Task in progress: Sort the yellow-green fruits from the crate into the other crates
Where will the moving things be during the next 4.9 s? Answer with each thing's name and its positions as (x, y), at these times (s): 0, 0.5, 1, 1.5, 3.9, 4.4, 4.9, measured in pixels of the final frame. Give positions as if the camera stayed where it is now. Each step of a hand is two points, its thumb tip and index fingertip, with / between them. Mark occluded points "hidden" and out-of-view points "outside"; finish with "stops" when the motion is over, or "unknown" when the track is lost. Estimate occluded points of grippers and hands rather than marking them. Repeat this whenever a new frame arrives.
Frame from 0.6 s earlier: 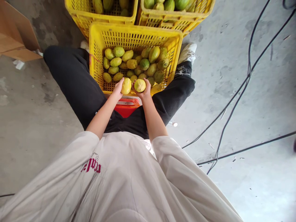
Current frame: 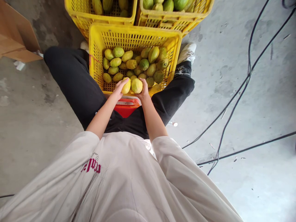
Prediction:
left hand: (128, 78)/(127, 78) (122, 74)/(125, 76) (124, 73)/(125, 76) (128, 79)/(125, 78) (132, 80)/(126, 75) (133, 84)/(127, 80) (134, 84)/(128, 79)

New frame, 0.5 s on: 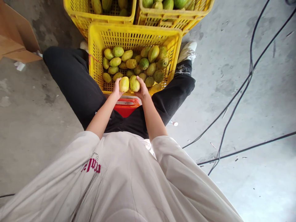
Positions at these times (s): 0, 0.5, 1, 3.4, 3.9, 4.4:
left hand: (121, 74)/(125, 75) (124, 73)/(125, 76) (128, 79)/(125, 77) (132, 79)/(126, 75) (133, 83)/(127, 79) (134, 84)/(128, 79)
right hand: (138, 68)/(135, 78) (136, 68)/(134, 77) (138, 68)/(135, 76) (135, 73)/(138, 77) (150, 67)/(140, 78) (135, 74)/(141, 79)

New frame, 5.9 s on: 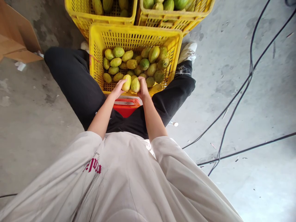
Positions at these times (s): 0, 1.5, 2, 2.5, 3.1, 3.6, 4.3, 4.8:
left hand: (127, 79)/(128, 78) (129, 81)/(128, 81) (131, 81)/(127, 79) (131, 85)/(127, 79) (132, 81)/(130, 82) (127, 78)/(129, 79) (126, 76)/(128, 78) (126, 74)/(127, 76)

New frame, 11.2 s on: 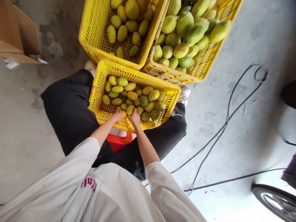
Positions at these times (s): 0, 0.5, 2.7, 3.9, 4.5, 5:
smooth yellow oval fruit: (130, 110) hidden hidden (133, 123) (134, 122) (136, 120)
left hand: (124, 119)/(124, 112) (125, 121)/(123, 113) (120, 115)/(122, 111) (125, 121)/(122, 114) (119, 116)/(122, 106) (122, 117)/(118, 107)

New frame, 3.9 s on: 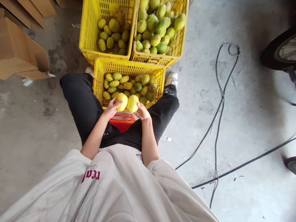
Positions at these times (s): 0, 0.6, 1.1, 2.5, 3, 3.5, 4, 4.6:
left hand: (125, 100)/(122, 98) (120, 100)/(121, 92) (122, 98)/(118, 93) (124, 100)/(121, 97) (123, 100)/(120, 95) (121, 98)/(121, 95) (119, 99)/(116, 96) (117, 97)/(117, 98)
right hand: (134, 100)/(129, 101) (137, 100)/(132, 93) (135, 98)/(134, 96) (134, 100)/(131, 97) (131, 102)/(130, 98) (136, 98)/(132, 96) (130, 98)/(129, 100) (131, 99)/(130, 99)

